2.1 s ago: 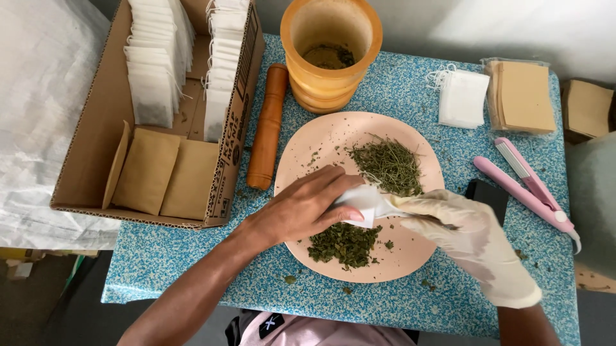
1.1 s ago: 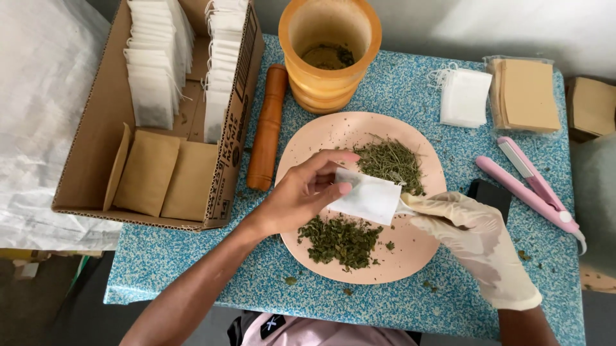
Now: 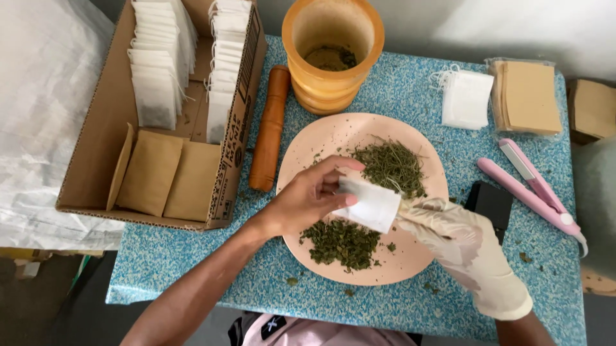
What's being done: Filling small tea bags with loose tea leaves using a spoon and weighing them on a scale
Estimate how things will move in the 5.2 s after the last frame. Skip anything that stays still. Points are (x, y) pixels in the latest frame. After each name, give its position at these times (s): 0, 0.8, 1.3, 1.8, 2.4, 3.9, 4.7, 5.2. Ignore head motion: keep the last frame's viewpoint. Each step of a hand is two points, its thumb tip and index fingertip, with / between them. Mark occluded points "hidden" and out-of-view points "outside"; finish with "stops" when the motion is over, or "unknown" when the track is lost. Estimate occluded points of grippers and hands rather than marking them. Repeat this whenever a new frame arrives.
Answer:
white tea bag with leaves: (367, 204) (357, 216) (354, 214) (355, 219) (351, 222) (356, 212) stops
white plastic spoon: hidden hidden (384, 228) (394, 237) (385, 235) (402, 233) (396, 241) (398, 240)
left hand: (353, 203)/(361, 171) (351, 210)/(361, 176) (353, 206)/(363, 182) (352, 206)/(367, 185) (355, 210)/(370, 194) (355, 200)/(367, 184) stops
right hand: (409, 235)/(404, 213) (412, 235)/(387, 227) (417, 235)/(387, 227) (412, 244)/(390, 236) (400, 245)/(382, 235) (403, 246)/(399, 229) (413, 255)/(392, 241) (415, 252)/(396, 235)

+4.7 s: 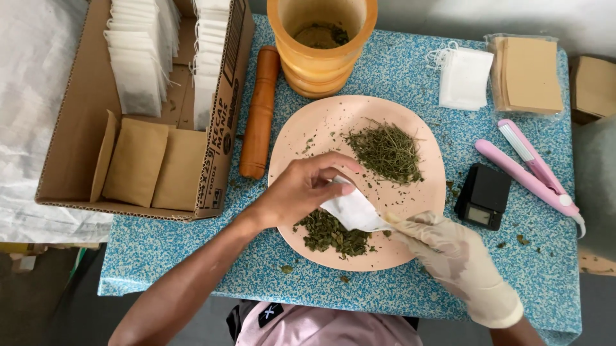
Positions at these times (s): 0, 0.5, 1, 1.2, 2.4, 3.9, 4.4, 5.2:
white tea bag with leaves: (348, 204) (347, 203) (340, 185) (341, 181) (361, 168) (364, 174) (358, 156) (372, 156)
white plastic spoon: (393, 228) (395, 226) (407, 215) (396, 209) (393, 205) stops
left hand: (350, 192)/(362, 174) (348, 187)/(359, 171) (341, 173)/(347, 158) (341, 170)/(345, 154) (347, 176)/(347, 141) (353, 182)/(356, 169) (346, 169)/(349, 159) (352, 169)/(351, 163)
right hand: (410, 241)/(389, 227) (412, 239)/(393, 222) (412, 229)/(408, 211) (397, 217)/(393, 196) (386, 168)/(384, 167) (369, 165)/(378, 161) (353, 178)/(364, 163) (344, 178)/(362, 158)

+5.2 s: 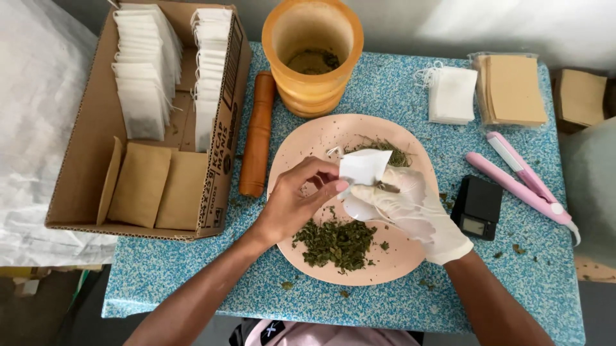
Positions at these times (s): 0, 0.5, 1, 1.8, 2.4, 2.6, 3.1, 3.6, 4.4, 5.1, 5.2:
white tea bag with leaves: (362, 171) (357, 167) (349, 165) (346, 166) (352, 166) (358, 163) (358, 168) (358, 170) (349, 174) (355, 179) (356, 179)
left hand: (343, 184)/(343, 178) (351, 198)/(343, 182) (345, 189)/(340, 184) (341, 186)/(345, 179) (344, 190)/(347, 181) (339, 185)/(341, 178) (343, 191)/(342, 184) (342, 192)/(342, 188) (346, 191)/(350, 184) (344, 189)/(344, 193) (343, 189)/(346, 192)
right hand: (337, 193)/(354, 172) (348, 194)/(353, 172) (356, 190)/(365, 177) (347, 204)/(354, 179) (347, 198)/(357, 184) (349, 191)/(364, 183) (350, 188)/(364, 180) (352, 183)/(362, 180) (341, 193)/(356, 179) (352, 197)/(364, 185) (350, 202)/(360, 190)

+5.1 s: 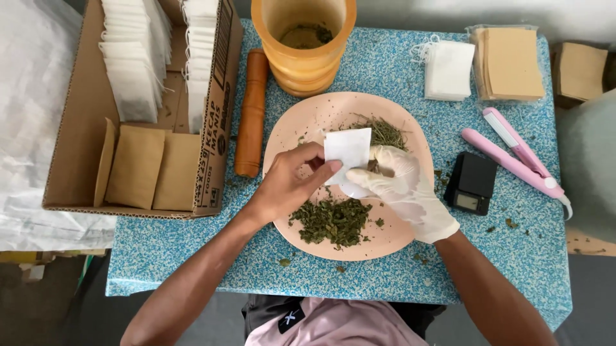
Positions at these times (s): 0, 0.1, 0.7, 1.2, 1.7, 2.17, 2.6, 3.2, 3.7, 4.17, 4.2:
white tea bag with leaves: (346, 157) (347, 157) (346, 171) (338, 157) (341, 159) (344, 162) (348, 167) (354, 166) (353, 170) (359, 171) (360, 170)
left hand: (336, 167)/(336, 171) (335, 167)/(338, 170) (332, 163)/(333, 164) (326, 155)/(324, 160) (327, 156)/(327, 159) (328, 158)/(328, 161) (332, 164)/(334, 164) (327, 152)/(315, 131) (333, 161)/(339, 158) stops
right hand: (345, 177)/(357, 164) (343, 182)/(353, 170) (348, 158)/(350, 151) (420, 169)/(419, 151) (477, 198)/(467, 172) (479, 202)/(468, 177) (447, 176)/(443, 152) (358, 165)/(361, 155) (354, 163)/(362, 153) (358, 156)/(367, 146) (362, 157)/(371, 148)

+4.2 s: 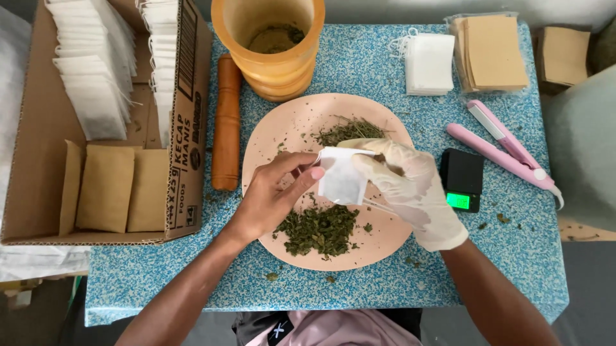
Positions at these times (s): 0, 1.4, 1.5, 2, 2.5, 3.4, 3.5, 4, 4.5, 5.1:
white tea bag with leaves: (344, 176) (467, 169) (467, 169) (470, 170) (482, 160) (357, 149) (359, 149) (275, 130) (135, 85) (167, 110)
left hand: (316, 172)/(324, 163) (312, 166)/(320, 155) (312, 167)/(320, 155) (312, 167)/(320, 156) (328, 179)/(337, 160) (330, 157)/(337, 151) (334, 160)/(342, 155) (241, 132)/(242, 120) (128, 110)/(28, 1) (162, 129)/(157, 117)
right hand: (345, 162)/(353, 152) (489, 165)/(507, 162) (487, 164)/(505, 162) (478, 166)/(497, 163) (497, 170)/(501, 152) (359, 171)/(366, 133) (354, 166)/(359, 116) (284, 130)/(274, 111) (127, 85)/(135, 83) (174, 93)/(162, 81)

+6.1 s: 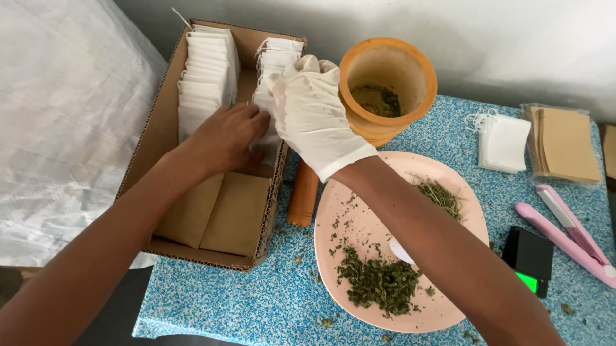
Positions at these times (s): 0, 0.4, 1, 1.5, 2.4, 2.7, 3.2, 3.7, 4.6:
empty white tea bag: hidden hidden hidden hidden (499, 137) (499, 137) (526, 140) (454, 192) (427, 218)
left hand: (246, 150)/(260, 130) (262, 129)/(262, 80) (266, 135)/(266, 83) (397, 222)/(415, 212) (472, 164)/(480, 161) (472, 166)/(484, 161) (504, 158)/(499, 153) (449, 200)/(441, 191) (439, 226)/(435, 221)
right hand: (288, 107)/(284, 99) (299, 115)/(279, 98) (313, 153)/(315, 145) (413, 205)/(417, 199) (496, 160)/(495, 157) (503, 157)/(500, 154) (564, 140)/(565, 139) (488, 184)/(481, 180) (423, 230)/(431, 207)

